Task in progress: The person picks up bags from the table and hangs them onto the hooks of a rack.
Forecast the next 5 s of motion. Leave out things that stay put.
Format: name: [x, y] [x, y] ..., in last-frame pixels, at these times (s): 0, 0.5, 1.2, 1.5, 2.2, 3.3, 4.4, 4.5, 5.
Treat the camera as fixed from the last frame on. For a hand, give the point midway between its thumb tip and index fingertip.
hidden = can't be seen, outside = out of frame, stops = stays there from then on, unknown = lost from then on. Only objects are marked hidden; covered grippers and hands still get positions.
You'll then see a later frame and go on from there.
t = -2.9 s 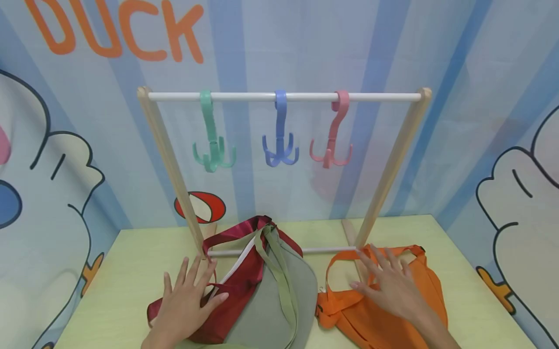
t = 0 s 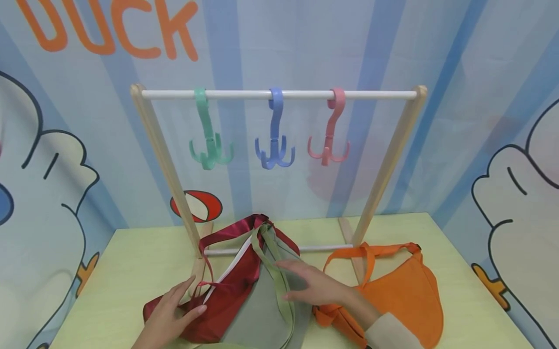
left hand: [208, 280] [207, 280] [206, 282] [206, 283] [205, 285] [201, 297] [202, 291] [201, 291] [204, 300]
right hand: [278, 270] [266, 271] [252, 274] [250, 276] [242, 275] [232, 277] stops

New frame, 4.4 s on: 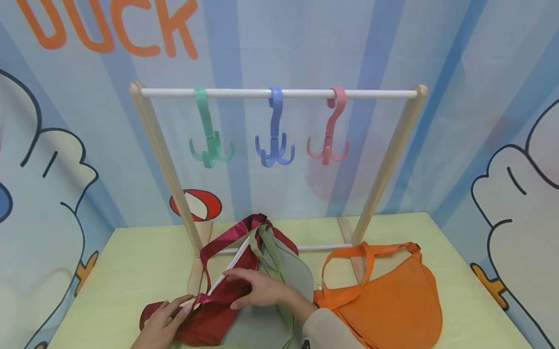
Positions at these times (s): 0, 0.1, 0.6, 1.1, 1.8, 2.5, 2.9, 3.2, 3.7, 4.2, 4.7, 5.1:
left hand: [201, 290] [200, 291] [204, 299] [205, 303] [204, 299] [206, 299] [206, 300] [207, 303] stops
right hand: [230, 280] [231, 281] [232, 280] [233, 281] [234, 283] [225, 288] [221, 290] [220, 294] [217, 297] [222, 296] [224, 295] [227, 299]

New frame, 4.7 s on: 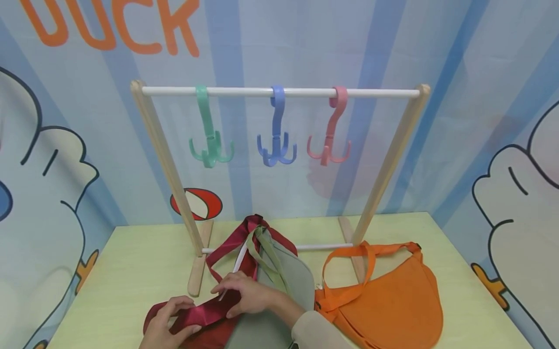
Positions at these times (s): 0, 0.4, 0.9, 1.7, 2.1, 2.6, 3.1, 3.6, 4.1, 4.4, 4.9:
right hand: [224, 294] [228, 298] [228, 298] [232, 293] [235, 292] [236, 287] [237, 281] [240, 278] [243, 275] stops

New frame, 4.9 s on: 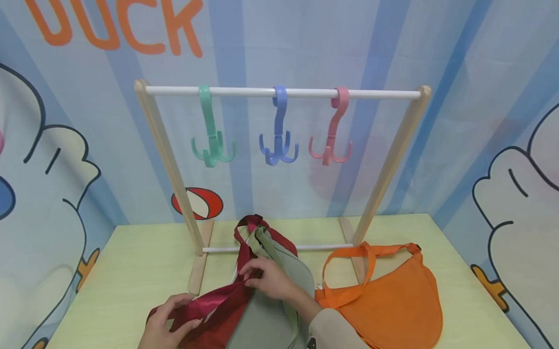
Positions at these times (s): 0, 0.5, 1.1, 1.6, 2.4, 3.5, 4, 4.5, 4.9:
left hand: [204, 300] [206, 297] [206, 297] [206, 300] [203, 295] [194, 278] [194, 275] [190, 272] [188, 270]
right hand: [245, 271] [249, 265] [250, 268] [251, 274] [254, 272] [253, 257] [255, 255] stops

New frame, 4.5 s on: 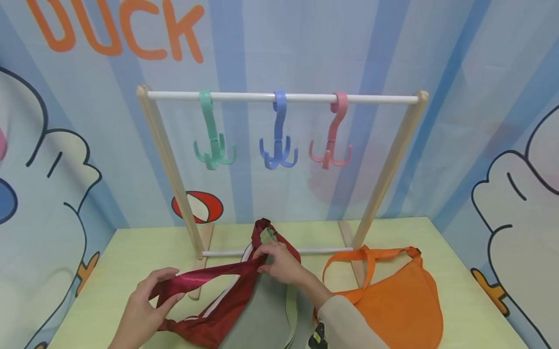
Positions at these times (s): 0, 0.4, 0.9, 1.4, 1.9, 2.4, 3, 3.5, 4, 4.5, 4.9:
left hand: [189, 276] [188, 274] [186, 275] [183, 274] [182, 268] [183, 265] [186, 260] [186, 256] [186, 248] [184, 241] [183, 238]
right hand: [257, 257] [257, 256] [257, 256] [260, 254] [257, 247] [255, 242] [255, 240] [254, 236] [255, 229] [256, 223] [257, 221]

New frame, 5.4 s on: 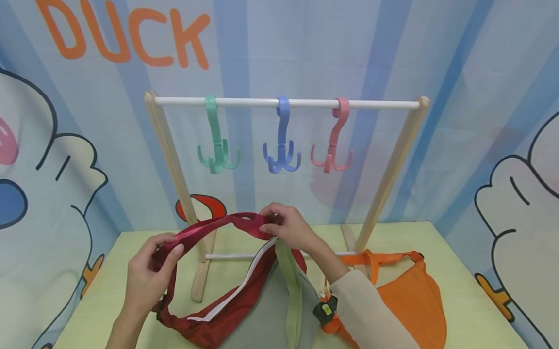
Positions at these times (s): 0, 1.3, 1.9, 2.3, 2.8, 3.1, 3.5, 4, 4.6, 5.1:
dark red shoulder bag: [231, 306] [233, 306] [233, 306] [233, 303] [232, 301] [232, 302] [232, 300] [231, 297] [225, 290] [220, 287]
left hand: [188, 238] [179, 231] [177, 225] [178, 217] [179, 213] [178, 213] [174, 211] [171, 202] [169, 196] [166, 192]
right hand: [260, 220] [262, 216] [260, 215] [260, 213] [262, 215] [262, 218] [263, 222] [259, 208] [257, 196] [256, 190]

